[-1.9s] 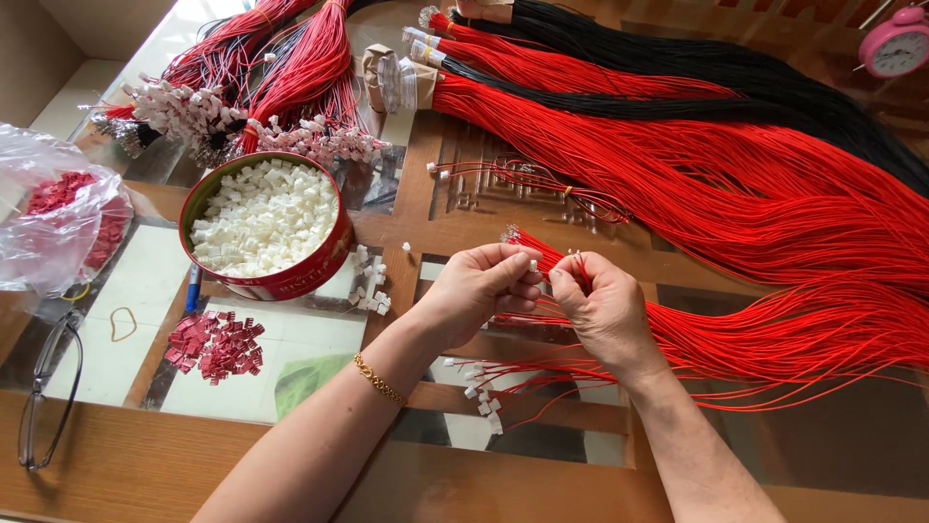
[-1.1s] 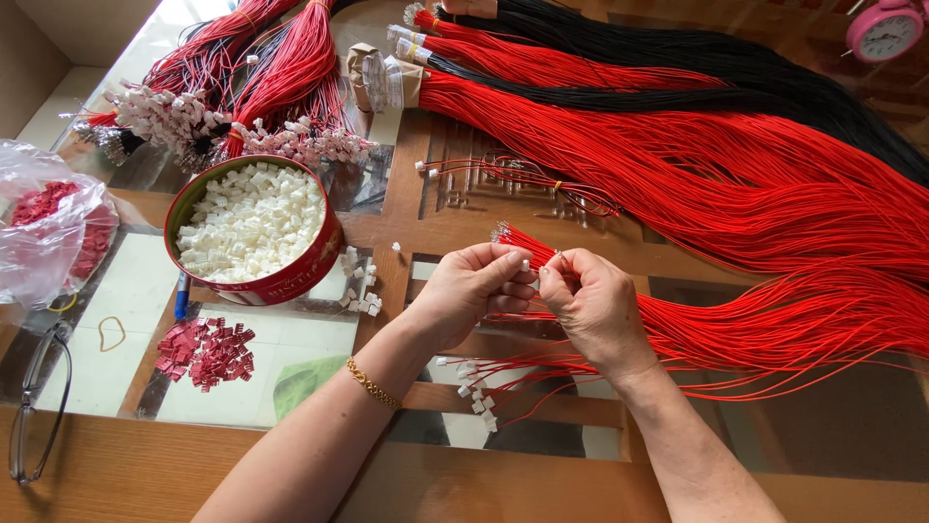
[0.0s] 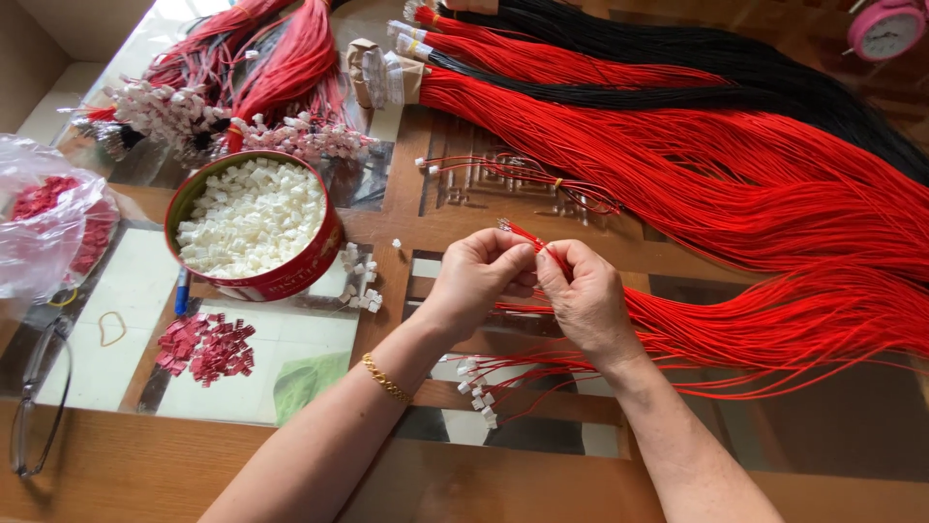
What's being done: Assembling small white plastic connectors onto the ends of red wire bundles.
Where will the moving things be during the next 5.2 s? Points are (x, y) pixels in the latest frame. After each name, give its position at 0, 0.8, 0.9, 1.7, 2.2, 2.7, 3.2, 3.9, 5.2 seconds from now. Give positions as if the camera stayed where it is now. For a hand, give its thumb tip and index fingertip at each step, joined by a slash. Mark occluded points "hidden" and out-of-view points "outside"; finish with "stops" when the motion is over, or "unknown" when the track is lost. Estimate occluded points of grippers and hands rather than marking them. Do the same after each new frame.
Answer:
small bunch of red wires: (575, 288) (571, 280) (572, 278) (575, 275) (587, 273) (596, 275) (596, 275) (598, 276) (590, 279)
left hand: (526, 246)/(527, 247) (519, 264)/(505, 264) (489, 284)/(486, 284) (476, 247)/(483, 236) (531, 254)/(535, 248) (518, 243)/(526, 230) (523, 247)/(530, 227) (524, 239)/(533, 225) (529, 251)/(541, 238)
right hand: (537, 259)/(536, 268) (540, 248)/(532, 263) (545, 248)/(529, 251) (545, 246)/(544, 249) (565, 237)/(558, 247) (553, 250)/(555, 255) (550, 253)/(551, 256) (555, 252)/(557, 261) (557, 263)/(563, 273)

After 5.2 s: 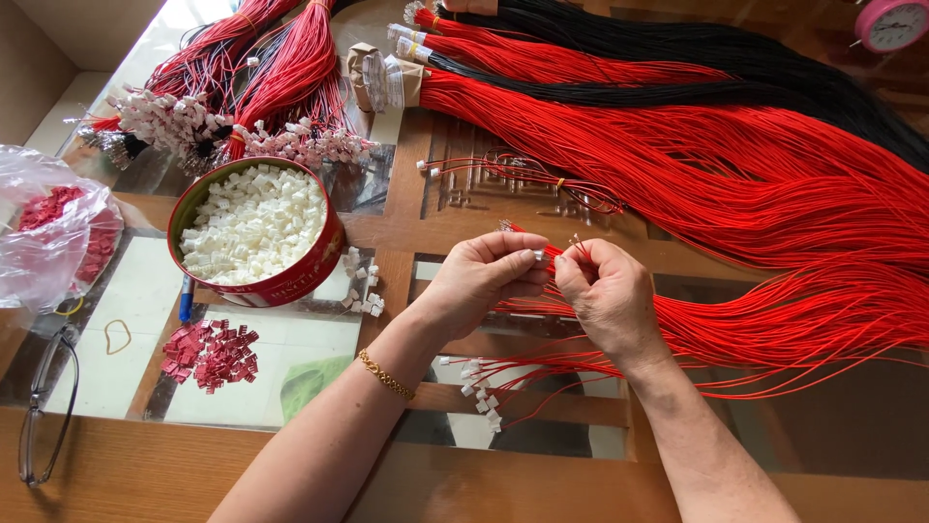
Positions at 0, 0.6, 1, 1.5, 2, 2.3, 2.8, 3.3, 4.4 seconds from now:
left hand: (527, 254)/(539, 241) (505, 285)/(513, 280) (370, 273)/(366, 275) (475, 253)/(482, 252) (531, 268)/(533, 254) (525, 262)/(525, 254) (515, 264)/(525, 242) (512, 260)/(525, 249) (514, 259)/(526, 250)
right hand: (556, 265)/(562, 275) (560, 252)/(544, 259) (546, 257)/(547, 261) (540, 264)/(544, 254) (539, 267)/(540, 258) (535, 264)/(536, 261) (545, 270)/(547, 274) (541, 275)/(546, 278) (545, 272)/(551, 283)

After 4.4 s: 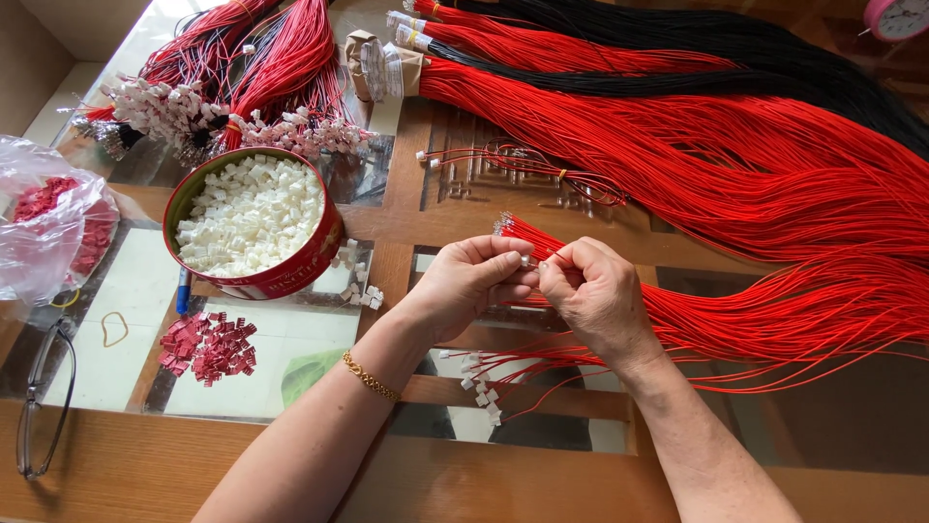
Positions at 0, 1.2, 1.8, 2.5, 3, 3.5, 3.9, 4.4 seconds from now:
handful of white connectors: hidden hidden hidden hidden hidden (246, 217) (238, 174) (395, 238)
left hand: (513, 254)/(525, 246) (365, 237)/(357, 239) (390, 259)/(398, 242) (352, 225)/(336, 185) (308, 206)/(279, 171) (318, 196)/(296, 186) (293, 155)/(280, 156) (451, 213)/(436, 202)
right hand: (544, 268)/(551, 280) (538, 256)/(540, 258) (531, 261)/(533, 253) (530, 266)/(531, 257) (529, 272)/(531, 265) (535, 269)/(537, 262) stops

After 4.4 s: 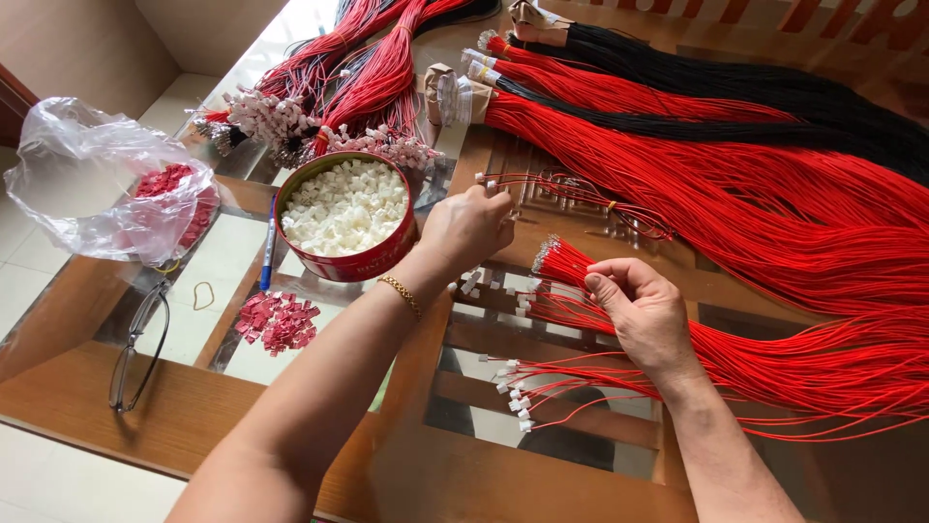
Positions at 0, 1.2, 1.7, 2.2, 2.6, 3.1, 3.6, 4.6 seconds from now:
small bunch of red wires: (624, 304) (627, 303) (633, 299) (624, 298) (621, 296) (616, 296) (617, 299) (590, 379)
left hand: (508, 221)/(496, 210) (529, 261)/(523, 259) (530, 269)/(527, 265) (553, 282)/(563, 267) (553, 279)/(565, 265) (556, 280)/(562, 270) (533, 294)/(541, 294) (531, 280)/(551, 276)
right hand: (585, 277)/(587, 271) (588, 274)/(588, 273) (586, 275)/(585, 277) (581, 290)/(584, 295) (584, 289)/(585, 295) (577, 293)/(579, 294) (587, 278)/(576, 280) (621, 301)/(595, 297)

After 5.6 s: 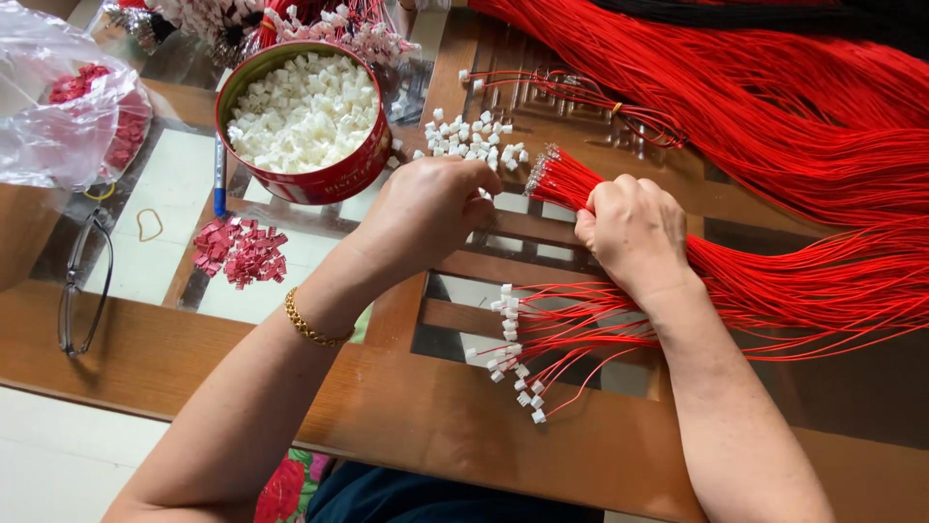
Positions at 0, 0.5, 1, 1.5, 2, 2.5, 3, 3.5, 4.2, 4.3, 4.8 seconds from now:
small bunch of red wires: (595, 203) (602, 196) (660, 174) (667, 160) (644, 167) (664, 173) (631, 179) (607, 180) (614, 188) stops
left hand: (483, 211)/(488, 198) (494, 222)/(500, 214) (520, 173)/(550, 156) (557, 183)/(572, 170) (567, 225)/(569, 218) (602, 197)/(597, 187) (571, 139)/(591, 131) (617, 111)/(626, 134) (522, 161)/(514, 156) (522, 156)/(524, 146) (579, 191)/(577, 188)
right hand: (581, 216)/(599, 209) (587, 219)/(600, 220) (656, 178)/(648, 177) (640, 163)/(641, 152) (627, 182)/(627, 178) (664, 153)/(643, 150) (624, 171)/(604, 183) (588, 201)/(573, 214) (581, 193)/(583, 194) (585, 193)/(587, 189) (586, 193)/(592, 194)

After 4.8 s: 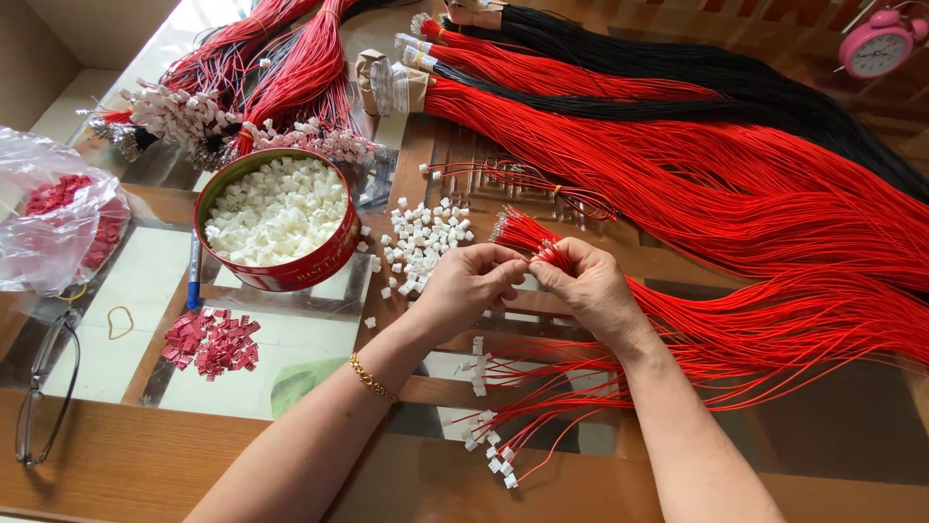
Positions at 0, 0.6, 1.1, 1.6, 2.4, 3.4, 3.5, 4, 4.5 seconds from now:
small white plastic connector: (525, 266) (515, 252) (517, 259) (518, 261) (526, 265) (493, 297) (490, 301) (490, 301) hidden
small white plastic connector: hidden hidden hidden hidden hidden hidden hidden (501, 218) (510, 251)
left hand: (525, 265)/(525, 261) (503, 253)/(514, 244) (508, 259)/(516, 243) (509, 261)/(519, 250) (515, 264)/(521, 255) (500, 326)/(507, 325) (487, 274)/(493, 261) (496, 228)/(485, 230) (498, 241)/(507, 252)
right hand: (532, 266)/(538, 266) (537, 259)/(543, 262) (537, 273)/(540, 274) (538, 273)/(544, 276) (532, 275)/(535, 268) (560, 229)/(547, 231) (546, 240)/(542, 239) (536, 254)/(539, 254) (537, 257)/(542, 267)

